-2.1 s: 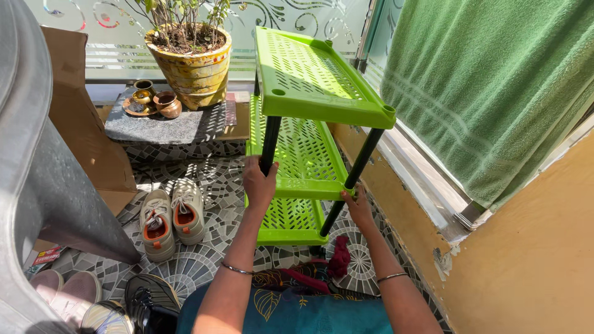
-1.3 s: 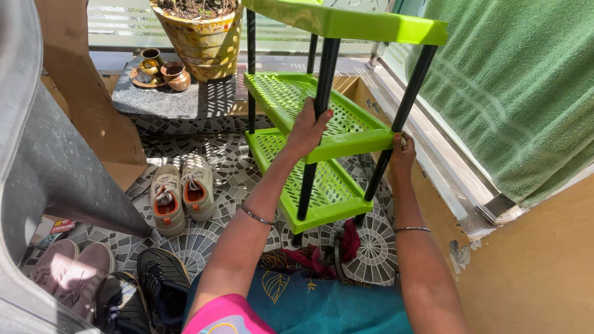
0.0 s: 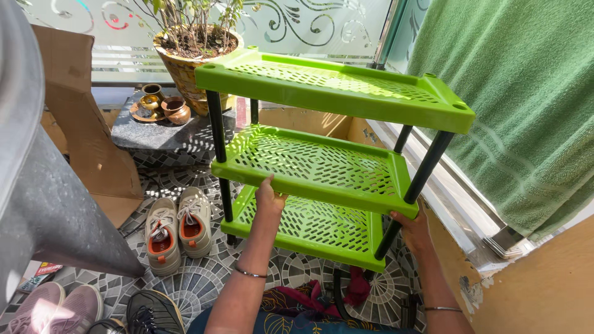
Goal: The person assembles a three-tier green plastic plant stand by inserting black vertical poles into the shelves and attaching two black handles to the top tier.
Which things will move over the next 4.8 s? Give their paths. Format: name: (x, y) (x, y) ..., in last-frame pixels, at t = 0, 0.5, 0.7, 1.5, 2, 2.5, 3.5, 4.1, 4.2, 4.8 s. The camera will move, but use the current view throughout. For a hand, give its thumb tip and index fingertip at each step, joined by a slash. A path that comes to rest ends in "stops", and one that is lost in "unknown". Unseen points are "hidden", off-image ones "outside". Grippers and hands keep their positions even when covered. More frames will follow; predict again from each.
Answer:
green three-tier plastic stand: (320, 162) (319, 173) (316, 169) (321, 165) (320, 167) (324, 163) (320, 176) (325, 178) (324, 179) (329, 181)
left hand: (271, 177)/(272, 176) (278, 200)/(270, 201) (243, 152)/(214, 136) (251, 98)/(222, 80) (232, 93)/(207, 81) (240, 102)/(210, 79) (192, 58)/(192, 78) (238, 193)/(210, 182) (238, 195)/(208, 185) (332, 321)/(307, 289)
right hand: (392, 212)/(402, 194) (396, 175)/(429, 163) (420, 122)/(447, 107) (431, 108)/(434, 102) (439, 107)/(435, 108) (409, 102)/(420, 95) (437, 124)/(431, 120) (375, 211)/(405, 187) (374, 215)/(401, 189) outside/(408, 317)

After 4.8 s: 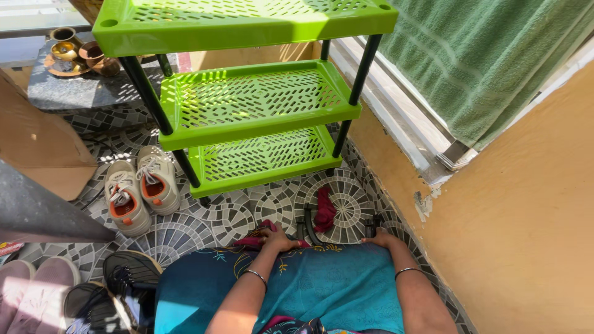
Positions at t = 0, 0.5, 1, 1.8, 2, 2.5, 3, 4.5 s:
black U-shaped handle: (336, 243) (323, 241) (288, 208) (128, 164) (149, 152) (212, 174) (247, 170) (179, 130)
maroon cloth: (324, 210) (324, 210) (324, 210) (324, 210) (324, 210) (324, 210) (324, 210) (329, 153)
left hand: (302, 242)/(277, 219) (306, 234)/(280, 215) (279, 220)/(264, 199) (120, 190)/(136, 204) (138, 177)/(149, 183) (207, 181)/(200, 179) (236, 180)/(229, 177) (184, 141)/(195, 153)
right hand: (354, 243)/(369, 227) (351, 221)/(362, 213) (338, 160)/(325, 159) (265, 280)/(256, 265) (266, 271)/(262, 257) (250, 265)/(239, 259) (338, 226)/(335, 207) (339, 144)/(337, 141)

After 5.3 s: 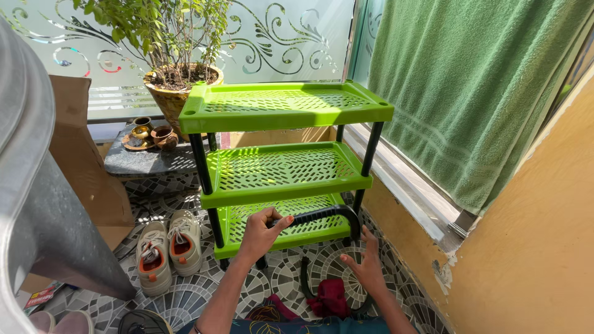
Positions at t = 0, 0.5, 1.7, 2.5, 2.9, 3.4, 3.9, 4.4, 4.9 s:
green three-tier plastic stand: (283, 169) (283, 169) (295, 170) (291, 169) stops
black U-shaped handle: (314, 215) (419, 145) (387, 47) (398, 57) (382, 51) (384, 51) (388, 54) (379, 56) (391, 53)
left hand: (291, 218)/(281, 226) (309, 152)/(302, 137) (333, 114)/(320, 97) (401, 54)/(405, 25) (409, 73)/(405, 68) (417, 65)/(413, 56) (422, 75)/(416, 45) (417, 83)/(412, 85) (417, 81)/(414, 87)
right hand: (344, 256)/(365, 227) (461, 201)/(446, 203) (400, 80)/(397, 87) (392, 86)/(394, 92) (394, 87)/(395, 81) (397, 80)/(399, 90) (449, 37)/(449, 28) (384, 44)/(393, 37) (391, 26)/(401, 29)

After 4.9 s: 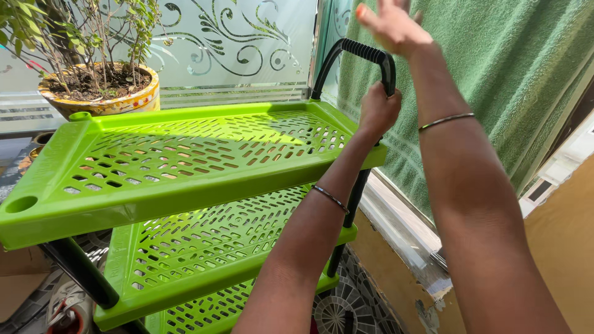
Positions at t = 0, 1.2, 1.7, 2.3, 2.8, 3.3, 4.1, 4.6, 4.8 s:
green three-tier plastic stand: (218, 223) (218, 223) (218, 223) (237, 234) (240, 220) (223, 254) (227, 228) (246, 230) (252, 241)
black U-shaped handle: (362, 52) (355, 56) (354, 55) (356, 54) (374, 63) (388, 94) (379, 76) (335, 81) (268, 82)
left hand: (395, 90)/(391, 96) (396, 92)/(387, 93) (394, 117)/(377, 110) (185, 218)/(139, 187) (180, 176)/(127, 144) (367, 240)/(334, 194) (354, 269)/(320, 229) (266, 282)/(247, 231) (209, 271)/(197, 229)
right hand: (361, 16)/(373, 19) (360, 60)/(363, 47) (363, 59)/(365, 44) (369, 93)/(361, 98) (366, 101)/(364, 105) (363, 130)/(355, 130) (359, 130)/(369, 111) (355, 157)/(369, 142) (341, 177)/(342, 167)

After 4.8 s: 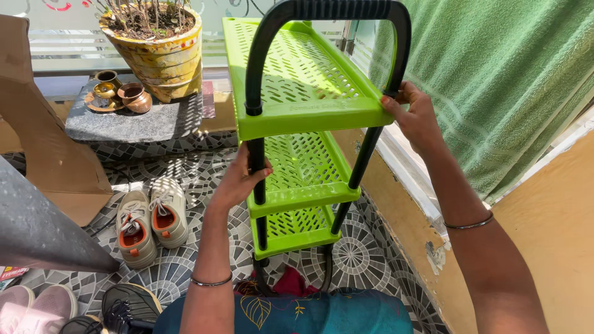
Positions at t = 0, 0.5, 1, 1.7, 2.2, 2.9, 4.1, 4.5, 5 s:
green three-tier plastic stand: (302, 153) (276, 149) (274, 159) (275, 156) (270, 160) (270, 152) (275, 161) (258, 147) (259, 148)
black U-shaped handle: (332, 9) outside (269, 9) (275, 6) (255, 6) (260, 3) (259, 12) outside outside
left hand: (268, 172)/(259, 139) (206, 124)/(188, 95) (258, 22)/outside (260, 10)/outside outside outside/(212, 5) (241, 261)/(220, 243) (286, 209)/(240, 191) (250, 204)/(200, 188)
right hand: (382, 101)/(383, 94) (342, 114)/(339, 91) outside outside outside/(265, 20) outside/(281, 23) (313, 157)/(327, 115) (249, 140)/(267, 108) (266, 123)/(271, 103)

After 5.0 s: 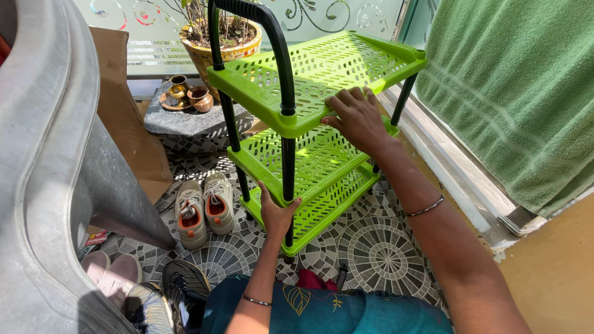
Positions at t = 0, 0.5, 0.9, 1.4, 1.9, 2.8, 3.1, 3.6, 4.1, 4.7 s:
green three-tier plastic stand: (311, 148) (331, 144) (330, 140) (329, 141) (329, 230) stops
black U-shaped handle: (243, 9) (234, 35) (225, 38) (225, 43) stops
black U-shaped handle: (339, 280) (339, 280) (339, 280) (339, 280) (339, 280) (339, 280) (339, 280) (325, 261) (377, 264) (431, 226)
maroon cloth: (312, 280) (312, 280) (312, 280) (312, 280) (310, 278) (319, 283) (302, 247) (298, 254) stops
left hand: (300, 201)/(256, 182) (266, 186)/(249, 160) (255, 169)/(247, 167) (317, 206)/(289, 189) (333, 285)/(322, 267) (312, 284)/(310, 274) (293, 251)/(291, 247) (303, 296)/(301, 286) (317, 245)/(306, 240) (360, 187)/(340, 182)
right hand: (322, 124)/(328, 105) (369, 108)/(373, 88) (409, 117)/(429, 83) (403, 180)/(425, 151) (403, 305)/(410, 288) (346, 308)/(338, 287) (346, 297)/(339, 283) (338, 301)/(332, 286) (383, 245)/(380, 240) (380, 188)/(386, 163)

